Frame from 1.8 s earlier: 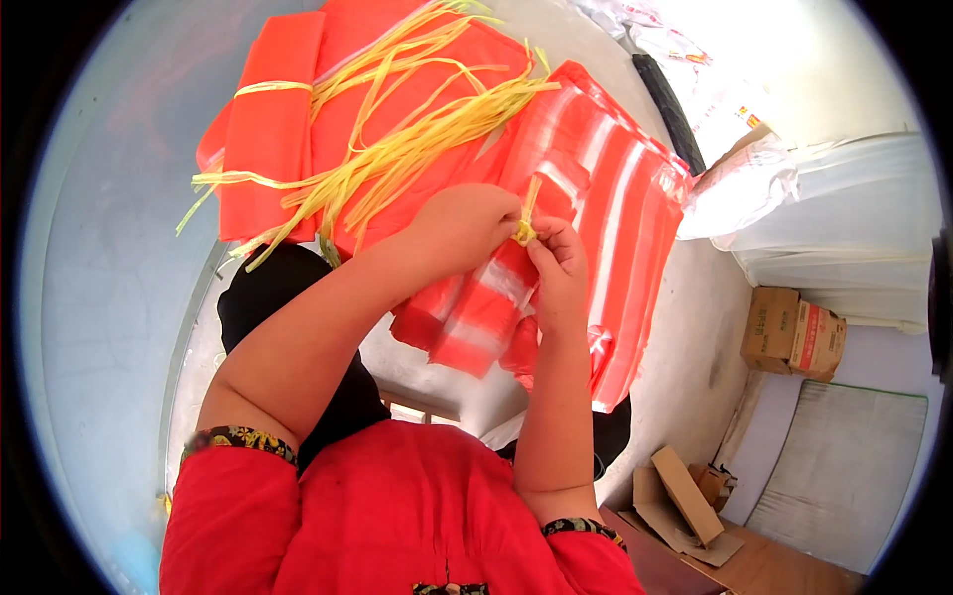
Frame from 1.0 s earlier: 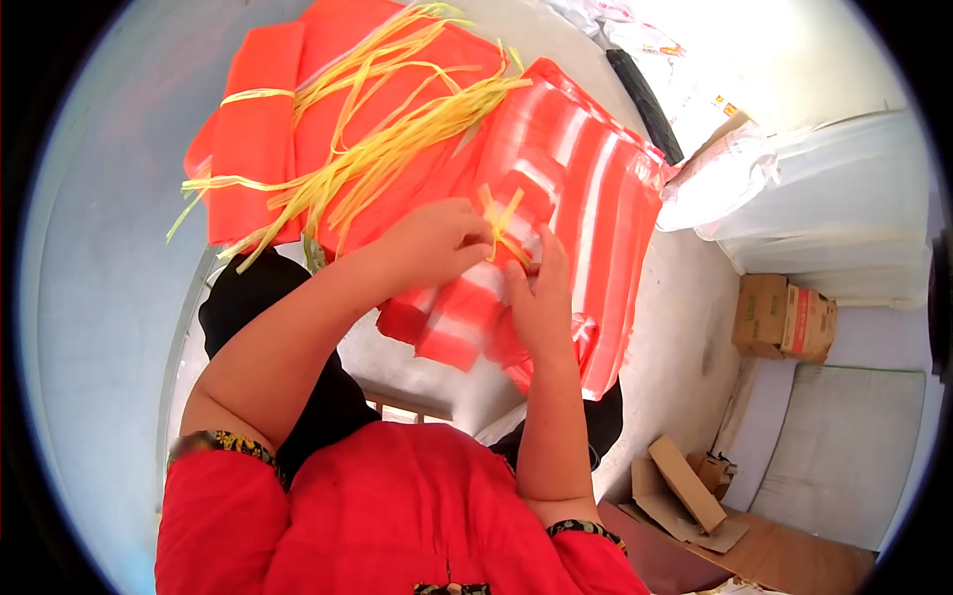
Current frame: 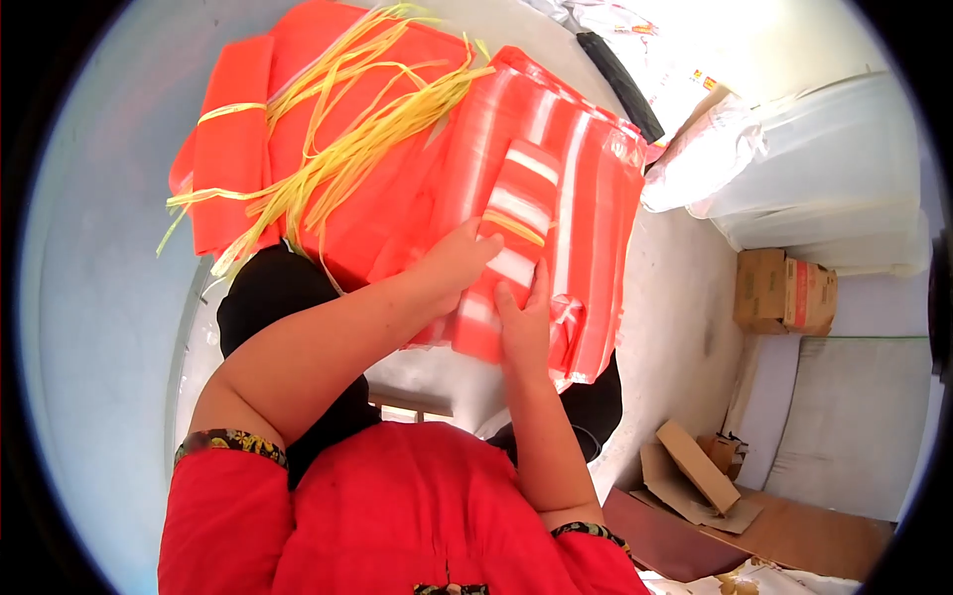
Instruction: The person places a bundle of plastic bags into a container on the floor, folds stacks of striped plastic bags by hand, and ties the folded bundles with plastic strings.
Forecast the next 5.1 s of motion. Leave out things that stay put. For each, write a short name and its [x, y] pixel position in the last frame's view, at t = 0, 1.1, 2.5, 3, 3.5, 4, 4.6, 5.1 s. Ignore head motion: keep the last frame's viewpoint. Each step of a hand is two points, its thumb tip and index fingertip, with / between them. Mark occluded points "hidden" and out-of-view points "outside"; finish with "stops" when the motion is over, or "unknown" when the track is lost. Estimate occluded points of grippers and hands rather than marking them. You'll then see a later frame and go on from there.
folded bundle of red-and-white striped bags tied with yellow string: [509, 245] [592, 461] [568, 444] hidden hidden hidden hidden hidden
stack of red-and-white striped plastic bags: [566, 193] [566, 193] [566, 193] [566, 193] [566, 193] [566, 193] [565, 220] [554, 211]
left hand: [505, 234]/[506, 227] [497, 245]/[519, 205] [508, 258]/[521, 208] [468, 271]/[479, 207] [442, 247]/[471, 201] [532, 311]/[564, 277] [559, 306]/[582, 271] [571, 271]/[558, 279]
right hand: [498, 283]/[540, 259] [586, 477]/[599, 467] [556, 456]/[563, 450] [624, 344]/[640, 322] [587, 310]/[619, 283] [586, 328]/[619, 300] [577, 337]/[589, 301] [597, 321]/[625, 298]

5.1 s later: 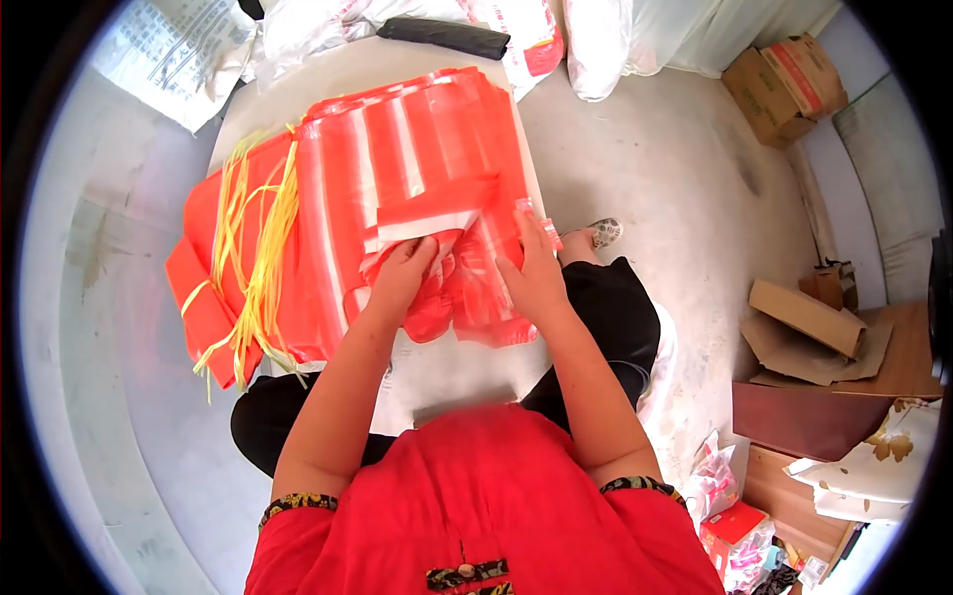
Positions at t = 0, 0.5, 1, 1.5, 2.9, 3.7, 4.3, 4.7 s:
left hand: [431, 235]/[441, 245] [446, 259]/[442, 257] [424, 226]/[439, 250] [418, 225]/[435, 252] [408, 219]/[431, 229] [415, 230]/[432, 234] [410, 218]/[435, 234] [411, 219]/[435, 235]
right hand: [499, 256]/[517, 214] [410, 273]/[402, 238] [516, 236]/[524, 194] [503, 260]/[464, 212] [478, 231]/[482, 199] [416, 251]/[409, 231] [509, 250]/[493, 240] [515, 275]/[509, 273]

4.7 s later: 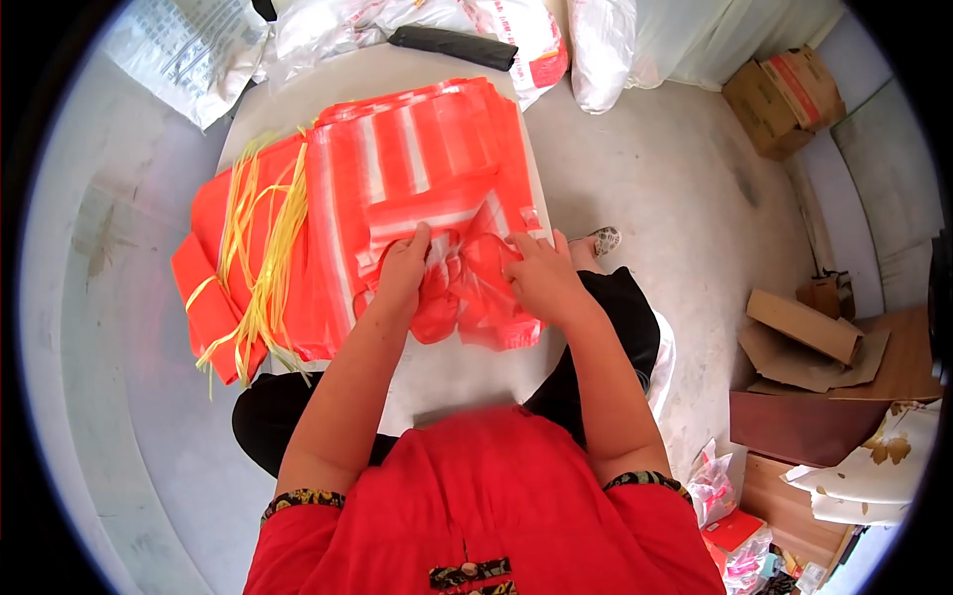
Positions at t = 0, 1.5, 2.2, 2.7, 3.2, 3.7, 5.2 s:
left hand: [420, 222]/[442, 238] [425, 224]/[446, 244] [425, 223]/[444, 243] [440, 233]/[451, 243] [423, 218]/[441, 231] stops
right hand: [519, 279]/[513, 277] [497, 236]/[515, 193] [539, 254]/[532, 226] [455, 204]/[451, 192] [508, 230]/[522, 196] [498, 229]/[515, 194] [469, 316]/[460, 275]

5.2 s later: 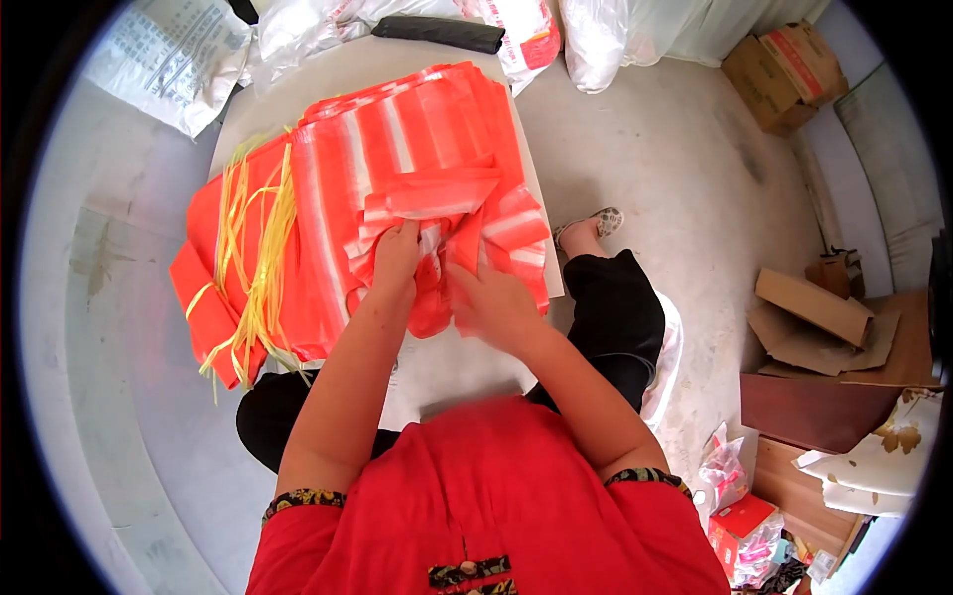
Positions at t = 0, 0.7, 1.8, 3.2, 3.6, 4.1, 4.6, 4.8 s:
left hand: [411, 208]/[433, 225] [415, 224]/[429, 222] [410, 212]/[427, 222] [413, 207]/[422, 209] [413, 210]/[423, 212] [415, 211]/[423, 214] [414, 208]/[423, 211] [407, 202]/[415, 204]
right hand: [462, 309]/[451, 267] [397, 235]/[397, 225] [504, 234]/[510, 211] [497, 247]/[501, 231] [488, 287]/[498, 278] [492, 249]/[498, 245] [466, 258]/[463, 240] [448, 291]/[449, 274]

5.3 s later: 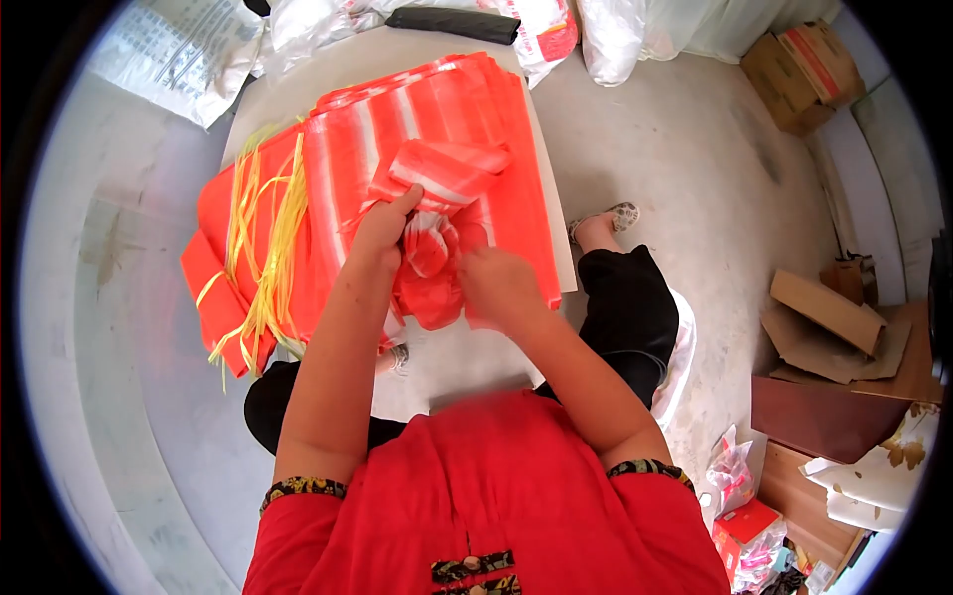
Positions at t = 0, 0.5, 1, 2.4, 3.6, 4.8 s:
stack of red-and-white striped plastic bags: [426, 176] [426, 174] [433, 175] [425, 205] stops
left hand: [415, 183]/[428, 190] [418, 181]/[428, 188] [415, 168]/[424, 181] [394, 309]/[383, 264] stops
right hand: [472, 276]/[469, 270] [465, 284]/[467, 268] [425, 313]/[417, 302] [527, 224]/[532, 194] [524, 242]/[537, 213] [530, 252]/[527, 244]

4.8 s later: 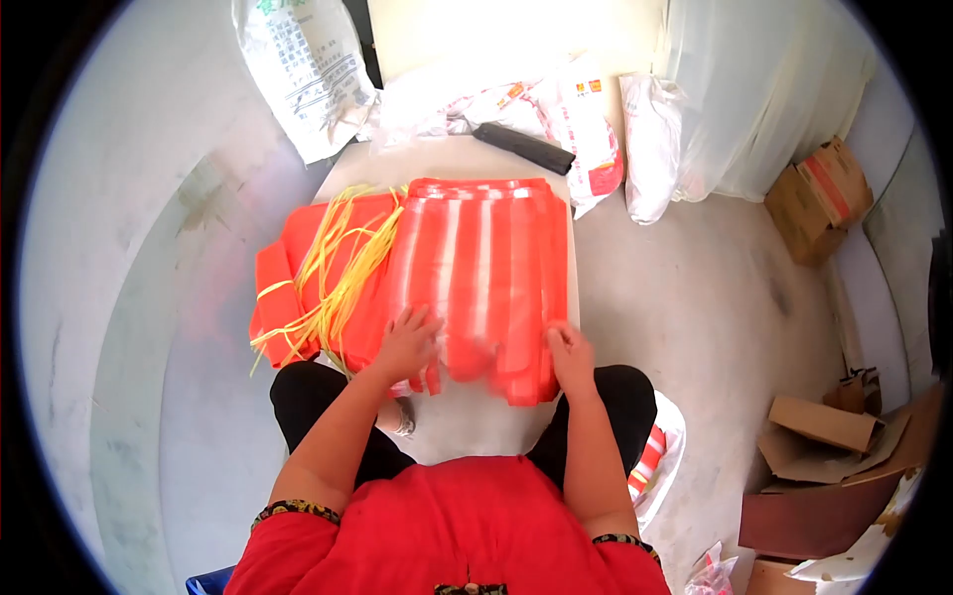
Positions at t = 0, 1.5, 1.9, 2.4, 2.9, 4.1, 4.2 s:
stack of red-and-white striped plastic bags: [479, 280] [465, 272] [465, 274] [456, 285] [450, 285] [456, 300] [457, 303]
left hand: [437, 351]/[435, 319] [401, 323]/[382, 307] [409, 344]/[378, 322] [370, 352]/[366, 362] [366, 350]/[373, 348] [380, 371]/[381, 366] [378, 379]/[379, 373]
right hand: [551, 331]/[550, 328] [533, 326]/[565, 297] [540, 329]/[576, 302] [550, 339]/[576, 320] [539, 346]/[569, 322] [545, 383]/[565, 360] [545, 394]/[565, 370]

